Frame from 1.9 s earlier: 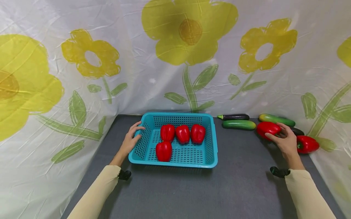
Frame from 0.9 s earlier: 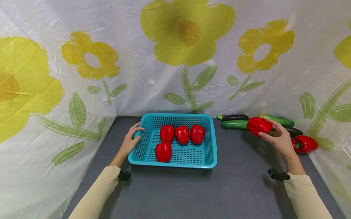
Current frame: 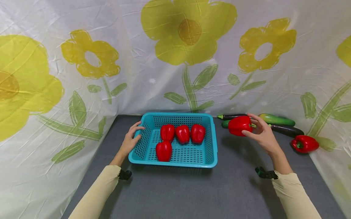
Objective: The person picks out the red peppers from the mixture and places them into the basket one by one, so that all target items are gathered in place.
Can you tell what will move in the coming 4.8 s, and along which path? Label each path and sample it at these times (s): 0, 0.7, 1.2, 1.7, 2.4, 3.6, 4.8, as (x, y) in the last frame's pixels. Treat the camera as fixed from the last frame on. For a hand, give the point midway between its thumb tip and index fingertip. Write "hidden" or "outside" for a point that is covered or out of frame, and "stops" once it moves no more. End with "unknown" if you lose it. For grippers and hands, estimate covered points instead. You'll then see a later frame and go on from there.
red bell pepper: (240, 126) (234, 125) (226, 123) (215, 123) (199, 124) (188, 133) (183, 143)
right hand: (238, 122) (229, 121) (220, 119) (209, 120) (196, 121) (184, 126) (178, 137)

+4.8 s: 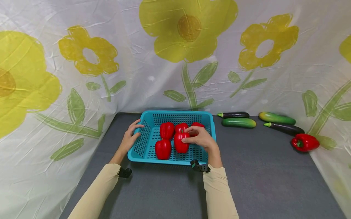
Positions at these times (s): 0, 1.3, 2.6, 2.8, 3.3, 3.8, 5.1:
red bell pepper: (182, 142) (182, 150) stops
right hand: (178, 135) (179, 133) (192, 131) (198, 131) (211, 136) (234, 139) (292, 135)

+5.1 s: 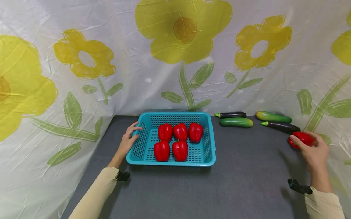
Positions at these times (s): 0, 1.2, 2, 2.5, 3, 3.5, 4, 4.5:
red bell pepper: (301, 141) (300, 139) (297, 139) (296, 140) (294, 140) (291, 140) (290, 138) (282, 134)
right hand: (288, 133) (289, 133) (290, 135) (291, 136) (290, 136) (282, 136) (281, 134) (273, 131)

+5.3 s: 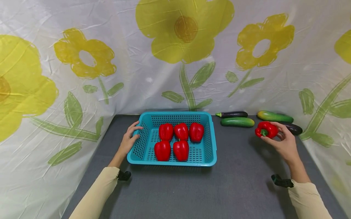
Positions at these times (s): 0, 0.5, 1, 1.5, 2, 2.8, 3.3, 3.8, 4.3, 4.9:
red bell pepper: (267, 130) (255, 128) (246, 128) (238, 129) (230, 127) (215, 126) (209, 130) (203, 137) (200, 138) (200, 141)
right hand: (258, 129) (248, 127) (238, 129) (230, 129) (222, 126) (209, 125) (202, 128) (196, 134) (194, 134) (193, 138)

